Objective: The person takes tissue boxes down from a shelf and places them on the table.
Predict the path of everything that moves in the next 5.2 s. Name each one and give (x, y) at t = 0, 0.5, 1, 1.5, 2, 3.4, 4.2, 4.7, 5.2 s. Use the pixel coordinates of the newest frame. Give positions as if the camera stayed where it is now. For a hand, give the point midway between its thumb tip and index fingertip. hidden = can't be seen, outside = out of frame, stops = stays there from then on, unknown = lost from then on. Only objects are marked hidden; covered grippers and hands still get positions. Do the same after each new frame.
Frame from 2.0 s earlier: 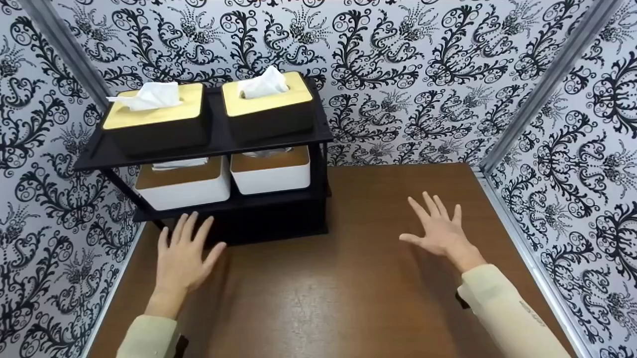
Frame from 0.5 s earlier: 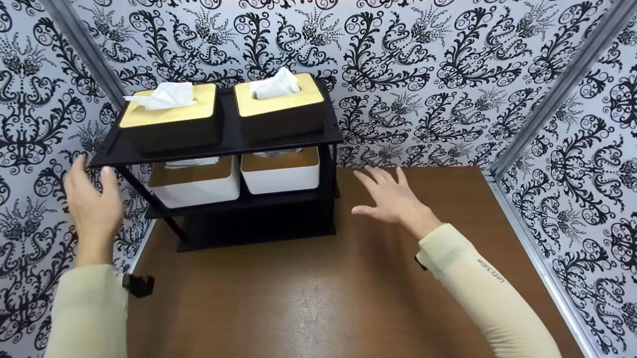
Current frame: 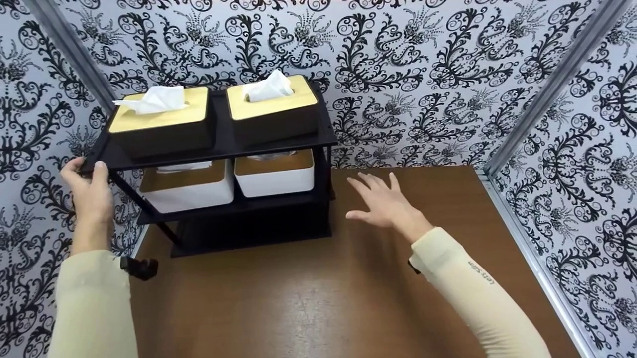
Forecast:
black three-tier shelf rack: (225, 167) (228, 168) (234, 174) (239, 177) stops
left hand: (93, 162) (101, 162) (104, 178) (112, 185) (116, 201) (149, 187) stops

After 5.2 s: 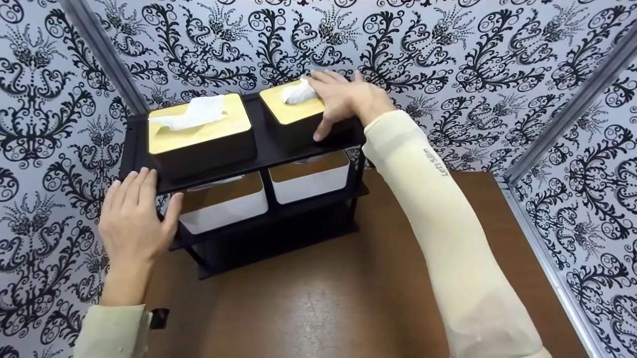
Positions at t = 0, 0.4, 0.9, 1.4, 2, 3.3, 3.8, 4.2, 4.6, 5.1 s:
black tissue box with wooden lid: (306, 111) (302, 112) (301, 114) (301, 116) (306, 109) (421, 114) (450, 137) (456, 169) (443, 192) (423, 217)
right hand: (308, 108) (296, 107) (292, 112) (293, 113) (302, 108) (419, 117) (452, 137) (459, 168) (445, 198) (426, 218)

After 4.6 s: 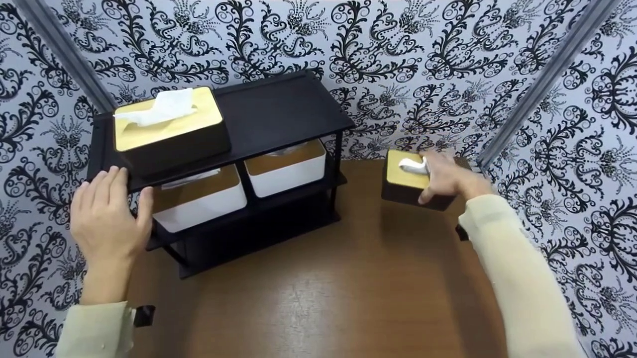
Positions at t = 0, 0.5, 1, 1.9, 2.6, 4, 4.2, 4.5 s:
black tissue box with wooden lid: (417, 177) (400, 202) (388, 214) (382, 214) (380, 211) stops
right hand: (419, 183) (403, 203) (392, 216) (388, 218) (386, 215) (399, 191) (405, 182) (408, 152)

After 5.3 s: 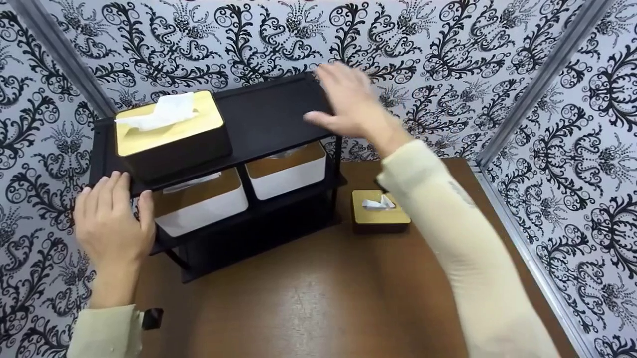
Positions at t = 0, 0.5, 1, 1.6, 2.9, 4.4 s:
black tissue box with wooden lid: (173, 134) (173, 134) (173, 134) (173, 133) (177, 126) (297, 148)
right hand: (311, 93) (218, 115) (186, 132) (172, 128) (175, 129) (305, 154)

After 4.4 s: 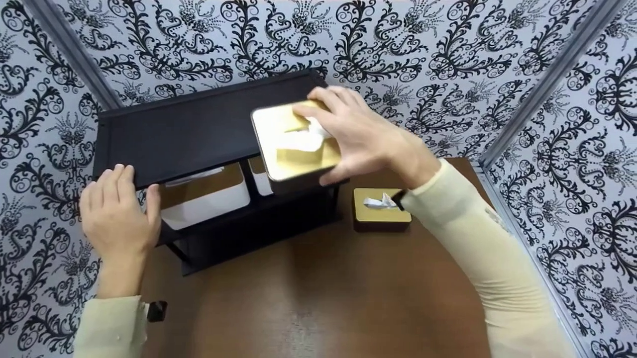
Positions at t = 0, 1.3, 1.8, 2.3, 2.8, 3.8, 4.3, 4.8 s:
black tissue box with wooden lid: (301, 145) (378, 204) (425, 204) (446, 210) (446, 224) stops
right hand: (309, 151) (381, 209) (424, 206) (447, 211) (450, 226) (448, 230) (449, 225) (476, 226)

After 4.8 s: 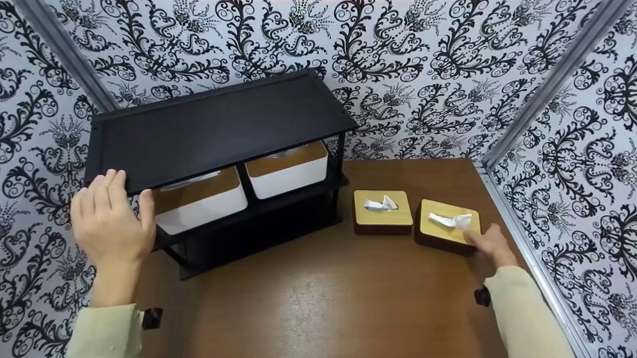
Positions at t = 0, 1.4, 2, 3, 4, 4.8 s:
black tissue box with wooden lid: (447, 226) (442, 214) stops
right hand: (479, 230) (468, 223) (465, 220) (444, 195) (313, 163) (283, 166)

